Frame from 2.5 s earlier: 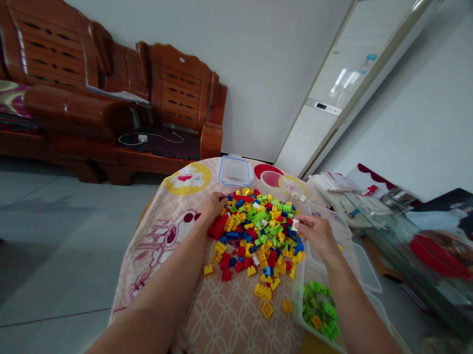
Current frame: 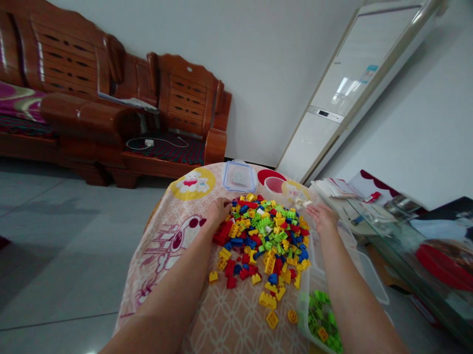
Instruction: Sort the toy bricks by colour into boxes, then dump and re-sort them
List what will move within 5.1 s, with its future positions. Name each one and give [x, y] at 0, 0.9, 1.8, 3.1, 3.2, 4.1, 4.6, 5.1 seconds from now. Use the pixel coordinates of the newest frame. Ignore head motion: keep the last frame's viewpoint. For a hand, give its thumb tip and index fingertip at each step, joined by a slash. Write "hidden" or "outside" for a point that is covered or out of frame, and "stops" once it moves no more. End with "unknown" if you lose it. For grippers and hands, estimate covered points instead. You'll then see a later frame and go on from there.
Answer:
large red brick: [222, 232] [222, 238] [285, 189] hidden hidden hidden hidden hidden
red brick: hidden hidden [222, 240] [222, 239] [229, 231] [252, 226] [283, 193] hidden
left hand: [230, 205]/[233, 204] [226, 196]/[229, 199] [227, 197]/[230, 200] stops
right hand: [309, 203]/[315, 203] [230, 238]/[225, 238] [286, 196]/[289, 192] [229, 241]/[227, 244] [234, 235]/[232, 238] [252, 230]/[250, 225] [281, 195]/[285, 187] [294, 220]/[291, 217]

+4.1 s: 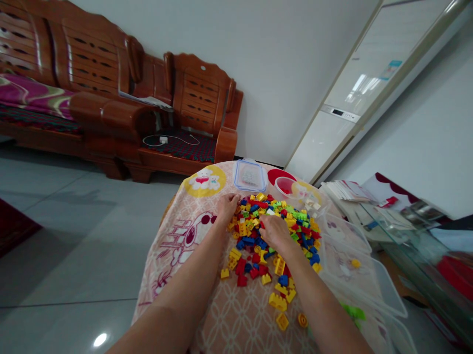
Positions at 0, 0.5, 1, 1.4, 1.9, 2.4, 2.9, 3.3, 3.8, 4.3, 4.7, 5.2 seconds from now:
red brick: [262, 225] [294, 194] hidden hidden hidden hidden hidden hidden hidden hidden hidden hidden
rounded blue brick: hidden hidden hidden hidden hidden [324, 245] [339, 230] stops
small blue brick: [284, 280] [284, 280] [284, 280] [284, 280] [284, 280] [284, 280] [284, 280] [284, 280] [288, 270] [346, 227] hidden hidden
right hand: [262, 229]/[260, 225] [293, 195]/[296, 187] [307, 221]/[303, 219] [316, 246]/[309, 244] [316, 253]/[310, 248] [322, 244]/[318, 242] [347, 234]/[344, 226] [295, 261]/[293, 264] [287, 274]/[287, 274] [348, 231]/[350, 222] [314, 235]/[307, 230] [277, 266]/[267, 255]

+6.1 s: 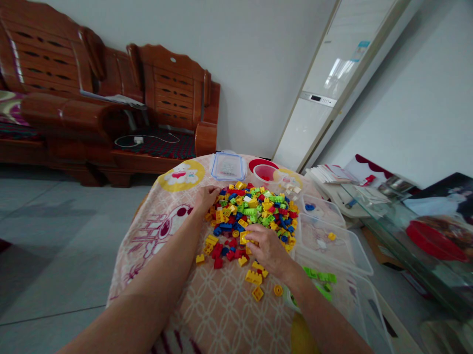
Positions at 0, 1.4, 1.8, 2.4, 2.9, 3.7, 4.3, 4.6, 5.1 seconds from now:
long yellow brick: [244, 238] [320, 238] stops
square yellow brick: hidden hidden [267, 231] [327, 231] [331, 251] stops
small yellow brick: [242, 261] [242, 261] [242, 261] [242, 261] [242, 261] [243, 256] [324, 228] [332, 236] [332, 236]
right hand: [249, 243]/[243, 247] [251, 252]/[248, 254] [269, 234]/[263, 230] [326, 232]/[323, 228] [263, 239]/[259, 238] [243, 261]/[243, 260] [320, 228]/[321, 227] [292, 233]/[292, 232] [213, 278]/[209, 250]

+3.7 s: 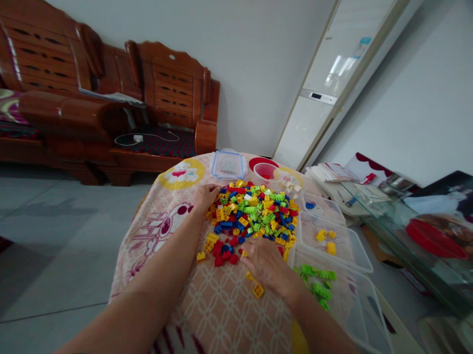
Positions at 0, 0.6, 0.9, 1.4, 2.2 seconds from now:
small yellow brick: [244, 254] [325, 226] [332, 234] stops
right hand: [244, 259]/[244, 258] [321, 226]/[321, 225] [293, 231]/[292, 230] [214, 275]/[210, 248] [222, 254]/[222, 250]

